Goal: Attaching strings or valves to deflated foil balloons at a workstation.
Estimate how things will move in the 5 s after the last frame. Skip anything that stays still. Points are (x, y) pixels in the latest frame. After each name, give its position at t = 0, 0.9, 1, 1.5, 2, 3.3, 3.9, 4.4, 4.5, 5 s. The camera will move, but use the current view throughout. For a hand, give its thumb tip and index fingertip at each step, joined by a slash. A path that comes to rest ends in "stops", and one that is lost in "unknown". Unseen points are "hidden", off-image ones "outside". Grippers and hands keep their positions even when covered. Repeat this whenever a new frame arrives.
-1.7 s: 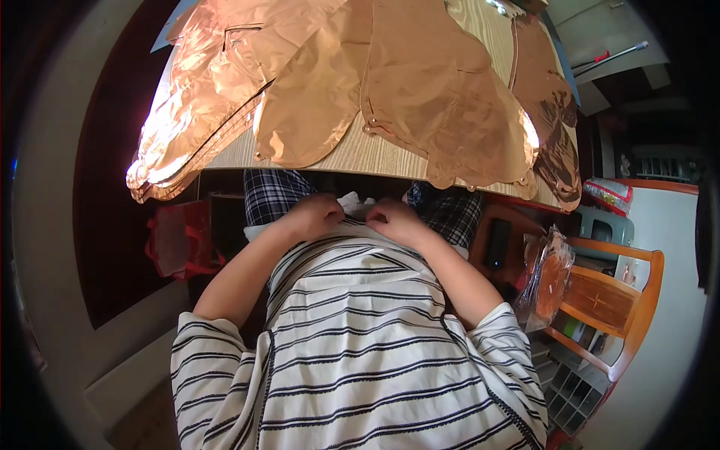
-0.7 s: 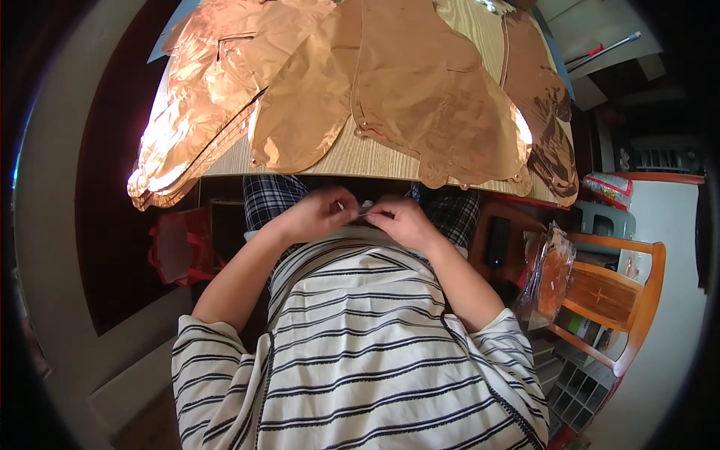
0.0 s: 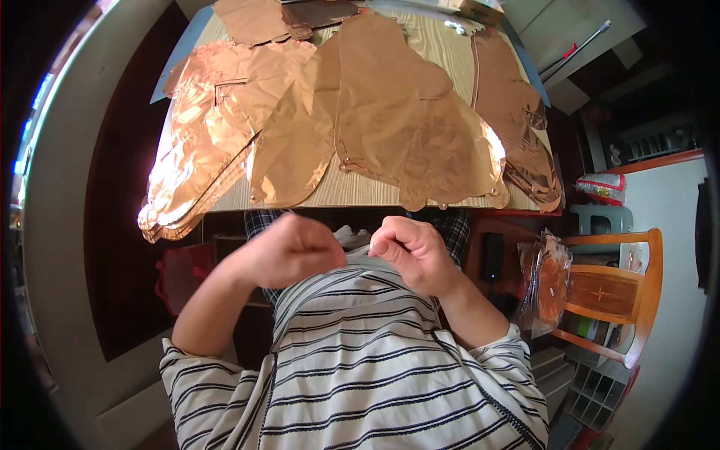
white ribbon coil: (358, 251) (381, 247) (398, 274) (380, 254) (370, 226) (375, 227) (372, 207) (390, 266) (373, 231) (391, 262)
left hand: (338, 259)/(338, 265) (358, 253)/(371, 243) (373, 282)/(385, 282) (355, 252)/(372, 248) (347, 239)/(369, 233) (368, 255)/(381, 252) (367, 236)/(380, 227) (368, 268)/(396, 262) (359, 251)/(386, 239) (366, 263)/(390, 255)
right hand: (373, 245)/(375, 247) (387, 268)/(397, 266) (392, 237)/(400, 239) (379, 253)/(387, 255) (376, 264)/(383, 268) (383, 246)/(389, 245) (379, 254)/(383, 253) (406, 197)/(403, 214) (391, 230)/(393, 239) (402, 231)/(405, 233)

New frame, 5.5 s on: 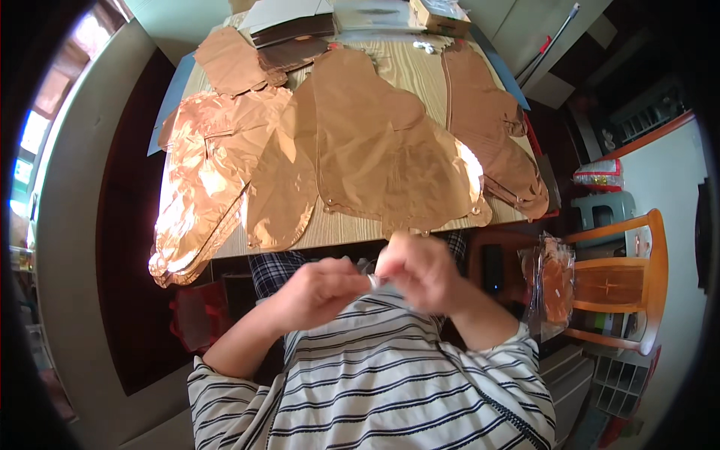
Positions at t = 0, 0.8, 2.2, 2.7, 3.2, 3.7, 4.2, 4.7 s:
white ribbon coil: (374, 281) (353, 254) (349, 247) (363, 254) (365, 242) (364, 251) (372, 275) (381, 260)
left hand: (352, 287)/(368, 279) (346, 273)/(357, 262) (345, 252)/(356, 251) (361, 268)/(366, 263) (364, 253)/(370, 252) (365, 263)/(362, 263) (369, 289)/(371, 287) (377, 268)/(381, 270)
right hand: (369, 276)/(377, 272) (359, 284)/(363, 282) (355, 265)/(356, 264) (388, 241)/(390, 241) (379, 259)/(377, 249) (386, 251)/(391, 241) (382, 285)/(380, 274) (389, 267)/(392, 256)

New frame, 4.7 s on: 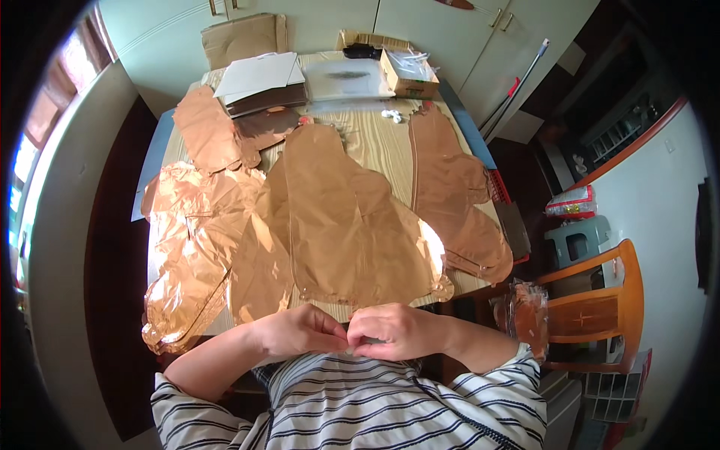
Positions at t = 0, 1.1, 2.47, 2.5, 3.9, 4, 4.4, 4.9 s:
white ribbon coil: (350, 350) (394, 127) (389, 121) stops
white ribbon coil: hidden hidden hidden hidden (318, 373) (306, 350) (306, 342) (336, 359)
left hand: (348, 352)/(351, 352) (318, 250)/(326, 247) (312, 349)/(309, 347) (312, 348)/(308, 346) (304, 375)/(310, 378) (298, 356)/(301, 354) (314, 361)/(320, 362) (324, 367)/(333, 367)
right hand: (358, 353)/(360, 345) (393, 128)/(397, 129) (333, 345)/(334, 341) (333, 345)/(334, 341) (325, 367)/(323, 364) (320, 376)/(319, 372) (338, 370)/(340, 369) (335, 349)/(340, 348)

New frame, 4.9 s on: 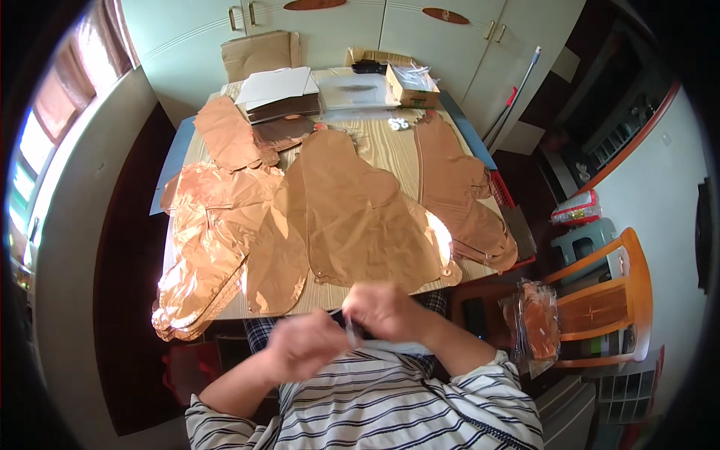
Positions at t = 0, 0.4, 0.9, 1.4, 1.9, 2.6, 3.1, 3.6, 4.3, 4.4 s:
white ribbon coil: (351, 333) (331, 312) (334, 295) (339, 298) (356, 334) (348, 311) (341, 299) (340, 302) (358, 309) (368, 329)
left hand: (338, 342)/(348, 339) (317, 320)/(329, 309) (330, 323)/(341, 315) (336, 324)/(346, 319) (342, 337)/(352, 333) (339, 325)/(351, 319) (339, 320)/(347, 315) (343, 322)/(350, 317) (349, 324)/(359, 317) (357, 339)/(368, 332)
right hand: (350, 323)/(354, 323) (348, 355)/(351, 351) (351, 333)/(355, 332) (353, 320)/(357, 318) (356, 306)/(363, 310) (360, 331)/(362, 329) (358, 330)/(358, 330) (355, 322)/(354, 323) (361, 319)/(364, 320) (365, 283)/(367, 290)

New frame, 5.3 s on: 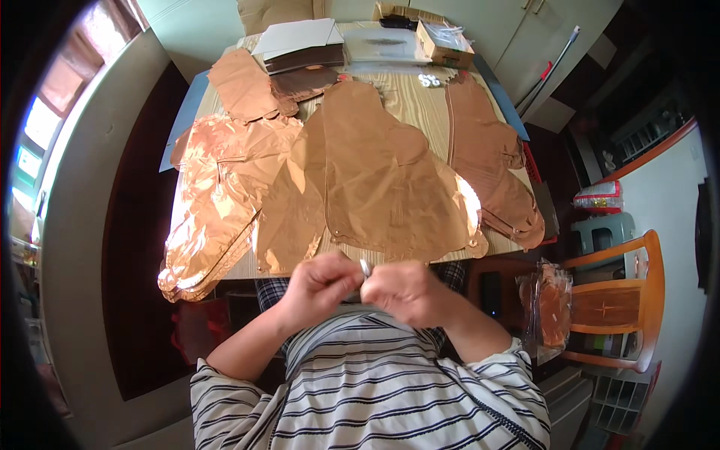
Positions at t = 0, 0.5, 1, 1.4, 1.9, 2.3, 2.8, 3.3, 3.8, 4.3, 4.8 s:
white ribbon coil: (366, 268) (356, 261) (372, 275) (364, 259) (362, 259) (360, 255) (367, 264) (369, 290) (442, 108) (437, 94) (432, 88)
left hand: (360, 281)/(370, 276) (356, 278)/(368, 271) (361, 275)/(373, 268) (352, 265)/(364, 258) (356, 273)/(366, 261) (349, 271)/(362, 253) (359, 279)/(372, 268) (366, 285)/(372, 290) (348, 216)/(359, 217) (338, 235)/(350, 235) (326, 308)/(327, 305)
right hand: (369, 287)/(374, 290) (363, 283)/(369, 282) (371, 268)/(379, 267) (376, 267)/(373, 245) (396, 253)/(396, 245) (373, 262)/(374, 248) (374, 269)/(379, 262) (379, 291)/(384, 281) (440, 105)/(443, 107) (435, 89)/(440, 91) (407, 311)/(407, 307)

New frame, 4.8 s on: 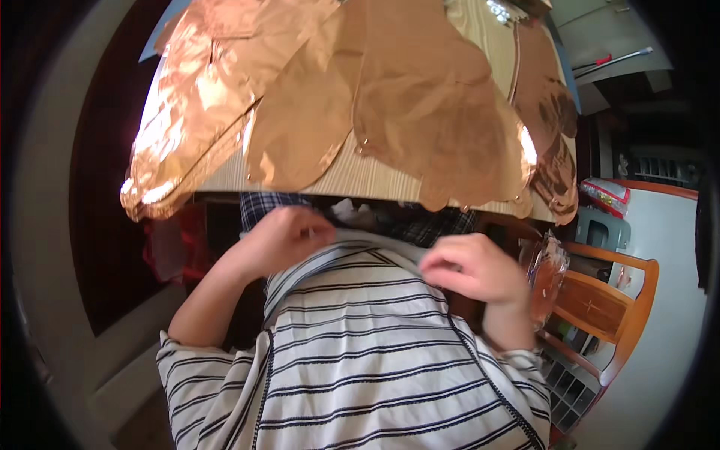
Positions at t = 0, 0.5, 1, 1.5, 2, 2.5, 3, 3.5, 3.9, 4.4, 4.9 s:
white ribbon coil: hidden hidden hidden hidden (368, 250) (378, 233) (376, 225) (405, 264) (391, 208) (377, 185) (410, 246)
left hand: (327, 239)/(328, 234) (336, 235)/(334, 231) (343, 226)/(343, 224) (354, 238)/(357, 235) (346, 249)/(350, 254) (364, 232)/(379, 232) (380, 252)/(392, 250) (387, 273)/(407, 271) (371, 224)/(393, 221) (381, 225)/(397, 223) (391, 257)/(406, 255)
right hand: (432, 262)/(431, 256) (363, 234)/(363, 232) (367, 220)/(367, 219) (371, 220)/(360, 212) (369, 251)/(372, 247) (390, 289)/(393, 284) (396, 274)/(400, 270) (411, 246)/(414, 245) (399, 272)/(404, 271) (405, 267)/(406, 261) (421, 227)/(423, 228)

